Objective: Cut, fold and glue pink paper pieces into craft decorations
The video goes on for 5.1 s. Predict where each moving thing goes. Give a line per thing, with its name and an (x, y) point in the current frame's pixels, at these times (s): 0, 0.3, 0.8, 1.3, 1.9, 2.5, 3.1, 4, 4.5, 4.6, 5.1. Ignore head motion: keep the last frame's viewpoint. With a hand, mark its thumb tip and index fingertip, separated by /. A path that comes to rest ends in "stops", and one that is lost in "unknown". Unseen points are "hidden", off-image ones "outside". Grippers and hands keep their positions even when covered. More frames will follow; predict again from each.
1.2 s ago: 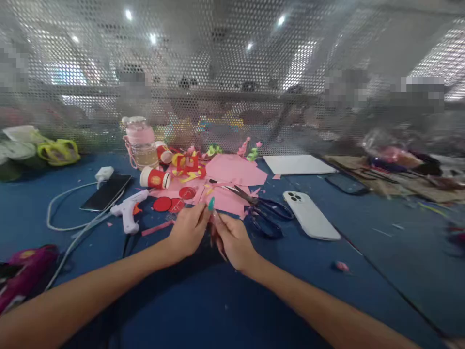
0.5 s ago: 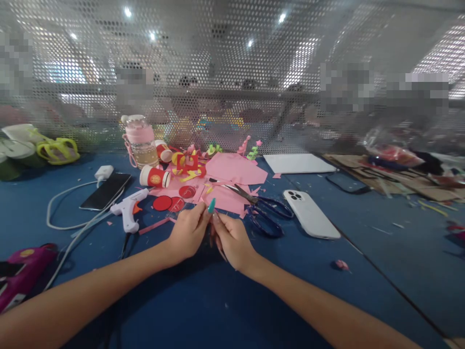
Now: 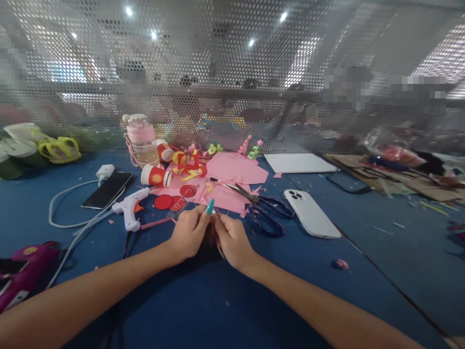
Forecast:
right hand: (213, 213)/(214, 233) (213, 213)/(214, 235) (217, 207)/(217, 229) (215, 206)/(216, 224) (216, 206)/(219, 224) (217, 203)/(220, 223) (214, 211)/(215, 226) stops

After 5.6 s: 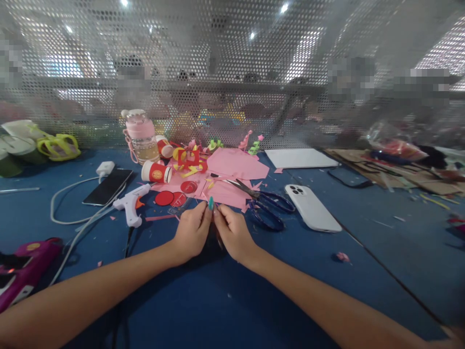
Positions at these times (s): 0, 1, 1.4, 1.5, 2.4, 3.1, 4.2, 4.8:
pink paper strip: (174, 216) (173, 216) (173, 215) (174, 216) (176, 214) (201, 227) (207, 226) (214, 225)
right hand: (214, 210)/(218, 224) (216, 208)/(218, 221) (218, 205)/(220, 221) (223, 199)/(221, 217) (212, 233)/(219, 226) (212, 228)/(222, 229) (207, 216)/(209, 213) (213, 214)/(213, 225)

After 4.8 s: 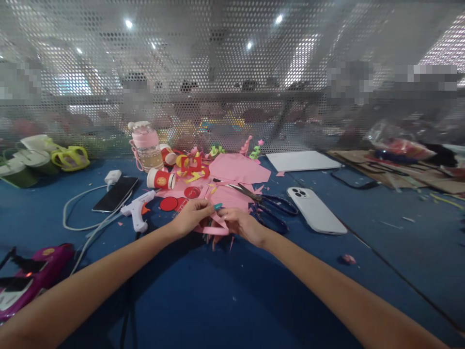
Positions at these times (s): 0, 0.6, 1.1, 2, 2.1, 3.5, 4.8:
pink paper strip: (217, 228) (218, 234) (240, 228) (217, 210) (217, 210) (220, 208) (222, 223)
left hand: (220, 208)/(211, 218) (216, 215)/(206, 223) (202, 186)/(195, 197) (218, 197)/(210, 210) (220, 195)/(211, 211) (219, 216)/(215, 211) (225, 233)/(219, 232)
right hand: (216, 218)/(217, 228) (207, 229)/(205, 233) (219, 216)/(219, 224) (211, 214)/(218, 214) (212, 212)/(217, 213) (218, 207)/(225, 218) (220, 221)/(225, 234)

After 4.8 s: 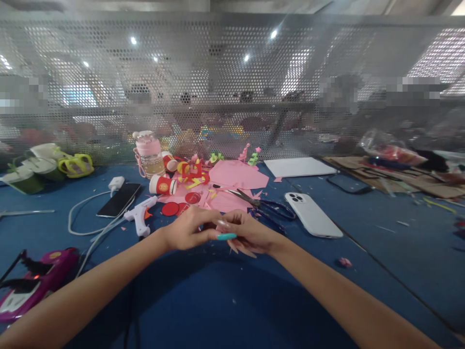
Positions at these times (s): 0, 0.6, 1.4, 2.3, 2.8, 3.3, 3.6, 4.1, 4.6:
pink paper strip: (222, 226) (217, 220) (216, 222) (220, 221) (215, 211) (213, 212) (214, 217) (215, 224) (214, 218)
left hand: (225, 235)/(220, 235) (216, 212)/(217, 223) (217, 213)/(215, 227) (221, 219)/(226, 217) (206, 204)/(216, 207) (210, 208)/(211, 222) (217, 211)/(214, 222) (219, 216)/(218, 227) (212, 216)/(217, 205)
right hand: (220, 223)/(225, 237) (217, 207)/(219, 227) (213, 225)/(223, 229) (220, 215)/(219, 224) (215, 214)/(223, 224) (210, 221)/(222, 228) (210, 222)/(222, 229) (208, 232)/(222, 231) (212, 220)/(220, 231)

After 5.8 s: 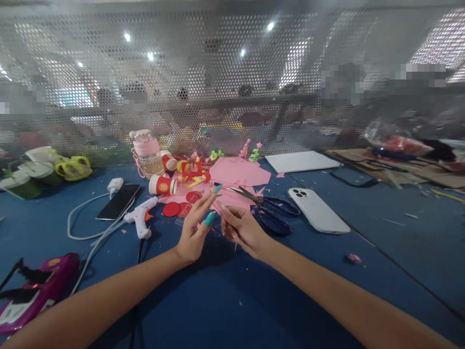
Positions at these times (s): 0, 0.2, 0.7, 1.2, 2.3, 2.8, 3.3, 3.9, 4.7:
pink paper strip: (217, 207) (220, 208) (225, 219) (223, 221) (221, 220) (221, 217) (224, 219) (247, 263) (246, 270)
left hand: (214, 216)/(220, 197) (213, 221)/(224, 203) (227, 238)/(239, 210) (229, 223)/(231, 221) (225, 218)/(231, 218) (222, 224)/(237, 232) (229, 226)/(231, 216) (221, 213)/(224, 218) (219, 214)/(222, 222)
right hand: (221, 207)/(224, 224) (223, 206)/(225, 223) (225, 207)/(228, 224) (218, 215)/(223, 231) (217, 221)/(222, 227) (221, 217)/(222, 227) (220, 214)/(225, 231) (217, 211)/(238, 229) (215, 217)/(237, 237)

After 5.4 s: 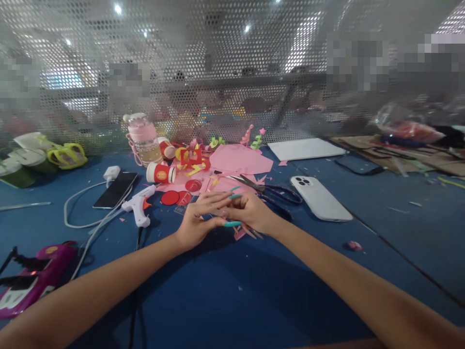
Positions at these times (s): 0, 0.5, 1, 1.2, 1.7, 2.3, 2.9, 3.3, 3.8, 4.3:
pink paper strip: (238, 231) (238, 229) (240, 230) (239, 229) (228, 213) (239, 232) (224, 214) (224, 218) (224, 213) (223, 213)
left hand: (230, 222)/(235, 208) (224, 215)/(226, 198) (223, 217)/(228, 202) (224, 218)/(229, 200) (229, 218)/(239, 214) (231, 217)/(234, 208) (229, 216)/(231, 207) (228, 224)/(238, 209) (226, 216)/(232, 207) (224, 213)/(226, 198)
right hand: (217, 214)/(224, 222) (220, 207)/(226, 219) (218, 213)/(217, 218) (217, 213)/(224, 218) (219, 208)/(222, 220) (219, 206)/(215, 216) (221, 209)/(223, 221) (222, 216)/(222, 226) (217, 203)/(225, 218) (219, 208)/(225, 217)

